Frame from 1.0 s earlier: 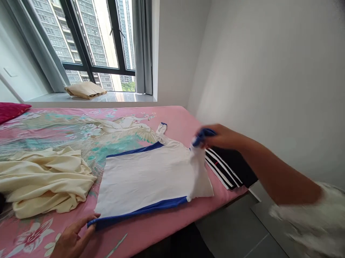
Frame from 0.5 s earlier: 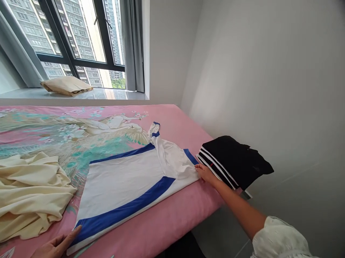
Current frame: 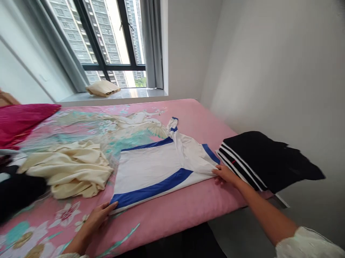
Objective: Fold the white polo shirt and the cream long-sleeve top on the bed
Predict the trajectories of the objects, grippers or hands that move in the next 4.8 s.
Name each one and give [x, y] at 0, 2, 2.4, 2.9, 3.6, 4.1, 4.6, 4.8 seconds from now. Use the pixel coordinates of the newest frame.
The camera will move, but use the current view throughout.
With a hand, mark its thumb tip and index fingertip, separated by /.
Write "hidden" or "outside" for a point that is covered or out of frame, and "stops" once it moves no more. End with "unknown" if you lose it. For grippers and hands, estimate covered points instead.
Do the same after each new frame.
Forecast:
white shirt with blue trim: [164, 168] [171, 155] [170, 155] [168, 158] [168, 166] [165, 167] stops
right hand: [211, 171]/[212, 172] [221, 168]/[219, 168] [225, 170]/[222, 169] [208, 182]/[208, 169] [195, 193]/[194, 179] [190, 183]/[185, 176] [182, 166]/[180, 164] [179, 163]/[182, 162]

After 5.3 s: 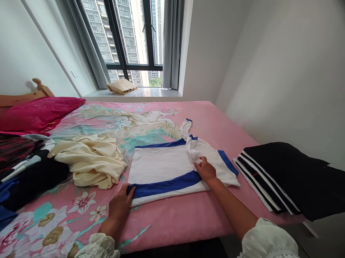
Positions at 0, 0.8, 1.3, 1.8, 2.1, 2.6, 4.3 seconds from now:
white shirt with blue trim: [180, 165] [181, 166] [180, 166] [180, 165] [179, 164] [180, 166] [184, 158]
left hand: [133, 188]/[130, 186] [133, 192]/[130, 184] [155, 218]/[159, 200] [141, 192]/[145, 187] [135, 193]/[140, 187] [147, 206]/[142, 188] [190, 125]/[190, 126]
right hand: [197, 161]/[200, 159] [185, 193]/[181, 189] [178, 193]/[173, 190] [178, 182]/[175, 181] [177, 180]/[173, 177] [181, 195]/[181, 180] [203, 193]/[197, 176]

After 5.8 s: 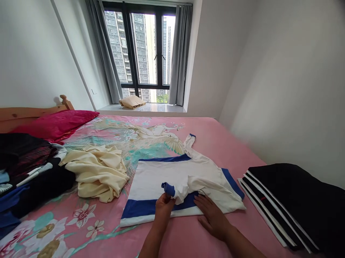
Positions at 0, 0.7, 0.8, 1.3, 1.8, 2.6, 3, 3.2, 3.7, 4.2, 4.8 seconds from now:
white shirt with blue trim: [182, 182] [189, 188] [189, 188] [190, 188] [189, 187] [195, 180] [196, 179] [195, 179] [195, 177] [200, 177] [214, 180]
left hand: [177, 197]/[175, 196] [200, 209]/[201, 207] [202, 210]/[204, 209] [208, 217]/[209, 208] [205, 218]/[209, 210] [184, 186]/[178, 184] [178, 187]/[175, 184] [179, 192]/[175, 186] [180, 188]/[179, 185] [192, 150]/[193, 149] [215, 138]/[215, 138]
right hand: [200, 217]/[194, 201] [210, 209]/[209, 201] [211, 211]/[211, 209] [220, 212]/[216, 219] [217, 205]/[212, 209] [216, 204]/[210, 196] [194, 187]/[193, 184] [195, 190]/[191, 185] [192, 186]/[189, 184] [192, 214]/[187, 199] [195, 206]/[190, 190]

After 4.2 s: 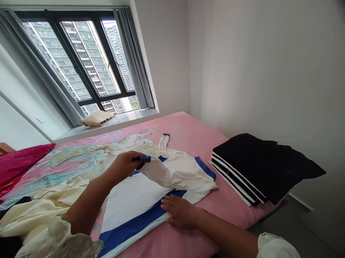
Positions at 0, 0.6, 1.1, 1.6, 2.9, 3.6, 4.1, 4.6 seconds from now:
white shirt with blue trim: [158, 185] [160, 187] [161, 187] [161, 191] [160, 190] [161, 186] stops
left hand: [143, 161]/[147, 158] [154, 144]/[158, 143] [127, 193]/[138, 185] [102, 254]/[112, 250] [138, 230]/[137, 227] [175, 179]/[173, 186] [173, 178]/[174, 183] [173, 176]/[173, 181]
right hand: [167, 223]/[161, 208] [172, 212]/[166, 197] [177, 214]/[168, 192] [179, 214]/[173, 193] [178, 214]/[174, 194] [179, 212]/[172, 193] [201, 199]/[202, 185] [207, 183]/[202, 185]

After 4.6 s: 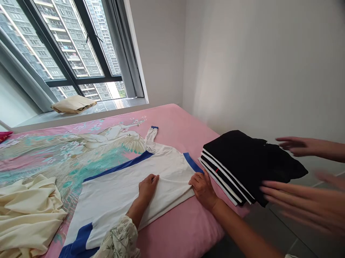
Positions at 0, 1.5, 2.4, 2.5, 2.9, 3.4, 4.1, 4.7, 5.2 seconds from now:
white shirt with blue trim: [143, 185] [141, 191] [140, 193] [139, 194] [139, 193] [137, 193] [141, 186] [141, 188] [140, 189]
left hand: [157, 176]/[158, 181] [114, 205]/[118, 201] [122, 227]/[130, 211] [130, 221]/[139, 206] [128, 233]/[119, 213] [147, 204]/[155, 194] [156, 181]/[157, 176] [151, 209]/[150, 192] [151, 208]/[150, 192]
right hand: [194, 183]/[189, 185] [161, 201]/[159, 188] [157, 201]/[152, 190] [146, 210]/[142, 197] [176, 196]/[176, 181] [197, 186]/[189, 177] [201, 185]/[194, 178] [200, 188]/[199, 176] [207, 183]/[205, 178]

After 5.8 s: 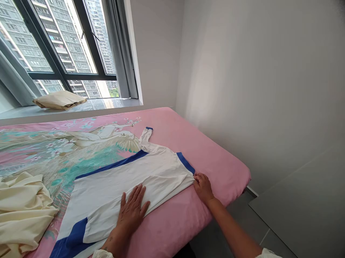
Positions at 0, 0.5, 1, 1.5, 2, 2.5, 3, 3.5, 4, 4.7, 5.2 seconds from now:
left hand: [147, 202]/[146, 187] [154, 177]/[158, 170] [156, 175]/[157, 173] [154, 195]/[157, 186] [147, 203]/[149, 190] [109, 232]/[108, 214] [80, 227]/[85, 225] [81, 231]/[85, 225] [111, 230]/[110, 211] [123, 186]/[125, 178] [104, 183]/[103, 175]
right hand: [195, 180]/[193, 180] [195, 180]/[193, 179] [197, 179]/[196, 178] [185, 193]/[178, 186] [187, 191]/[182, 181] [149, 200]/[147, 186] stops

